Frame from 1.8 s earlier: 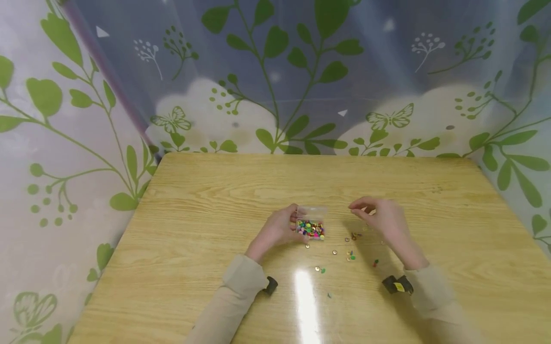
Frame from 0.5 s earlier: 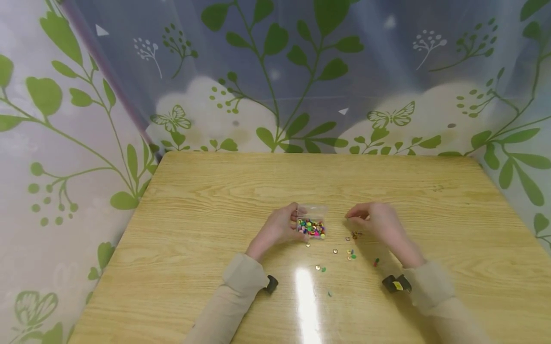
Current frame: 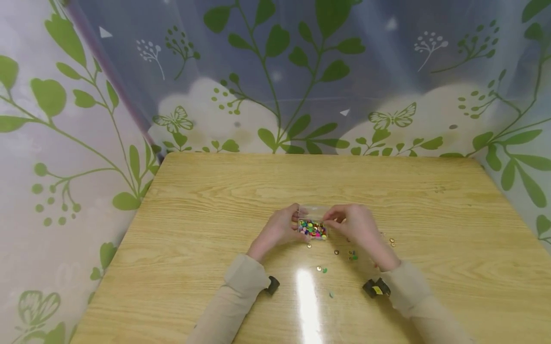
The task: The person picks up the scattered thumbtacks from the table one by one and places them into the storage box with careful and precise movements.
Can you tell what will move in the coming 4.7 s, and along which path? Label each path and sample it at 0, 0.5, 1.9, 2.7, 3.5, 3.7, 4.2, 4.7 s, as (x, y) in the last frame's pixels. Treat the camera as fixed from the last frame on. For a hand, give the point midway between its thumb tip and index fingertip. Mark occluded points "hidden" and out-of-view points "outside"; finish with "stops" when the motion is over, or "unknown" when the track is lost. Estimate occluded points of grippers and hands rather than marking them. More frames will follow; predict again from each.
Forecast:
small metal thumbtack: hidden hidden hidden hidden (366, 228) (364, 226) (344, 222) hidden
right hand: (322, 219) (345, 209) (344, 216) (339, 211) (362, 225) (361, 222) (342, 221) (321, 217)

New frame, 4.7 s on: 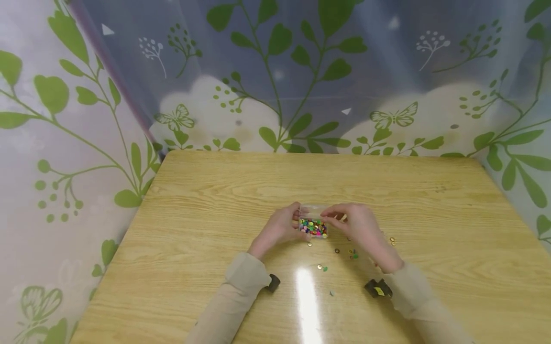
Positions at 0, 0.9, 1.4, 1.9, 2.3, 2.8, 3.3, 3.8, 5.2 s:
small metal thumbtack: hidden (374, 223) (374, 223) (349, 220) (324, 220) hidden hidden hidden hidden
right hand: (321, 215) (371, 218) (371, 219) (348, 218) (324, 217) (334, 211) (367, 216) (367, 223) (328, 213)

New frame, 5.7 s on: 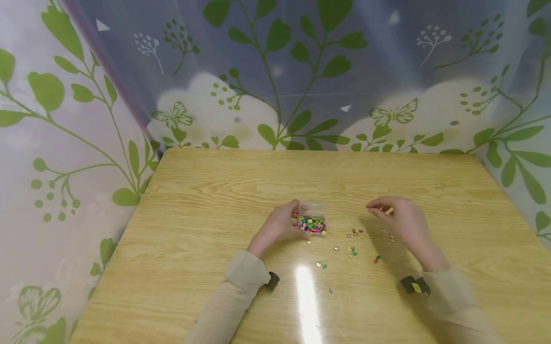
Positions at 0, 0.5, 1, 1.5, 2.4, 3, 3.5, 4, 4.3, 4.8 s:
small metal thumbtack: (384, 231) (381, 228) (374, 221) (347, 224) hidden hidden hidden hidden hidden hidden
small metal thumbtack: hidden hidden hidden hidden hidden (385, 228) (380, 219) (350, 221) (329, 221) (311, 224)
right hand: (363, 208) (375, 225) (370, 219) (345, 222) (344, 213) (379, 225) (374, 218) (348, 220) (328, 221) (311, 223)

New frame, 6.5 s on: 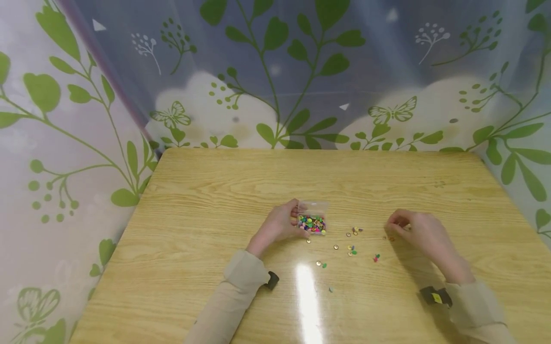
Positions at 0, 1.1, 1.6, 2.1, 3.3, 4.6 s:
gold thumbtack: (387, 226) (323, 223) hidden hidden hidden hidden
gold thumbtack: hidden hidden hidden (390, 234) (352, 223) hidden
right hand: (382, 224) (321, 222) (347, 213) (383, 229) (350, 223) (368, 222)

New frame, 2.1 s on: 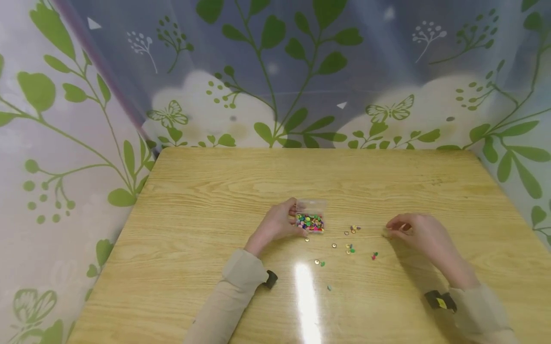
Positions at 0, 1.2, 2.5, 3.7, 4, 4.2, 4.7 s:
gold thumbtack: (387, 232) (350, 222) hidden hidden hidden hidden hidden
gold thumbtack: hidden hidden hidden (353, 223) (329, 219) (315, 216) hidden
right hand: (381, 227) (348, 222) (366, 221) (350, 222) (327, 219) (314, 214) (311, 208)

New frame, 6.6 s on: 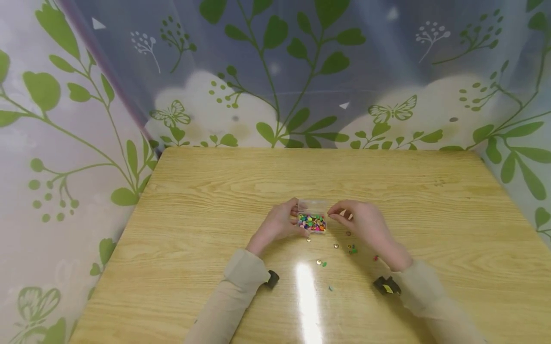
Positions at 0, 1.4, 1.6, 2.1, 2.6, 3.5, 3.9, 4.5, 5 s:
small metal thumbtack: hidden (354, 226) (355, 225) (344, 217) (317, 220) hidden hidden hidden hidden
red thumbtack: (375, 258) (375, 258) (375, 258) (375, 258) (375, 258) (375, 258) (375, 258) (355, 233) (323, 219)
right hand: (327, 213) (351, 223) (351, 223) (342, 216) (317, 220) (366, 236) (371, 251) (353, 230) (322, 216)

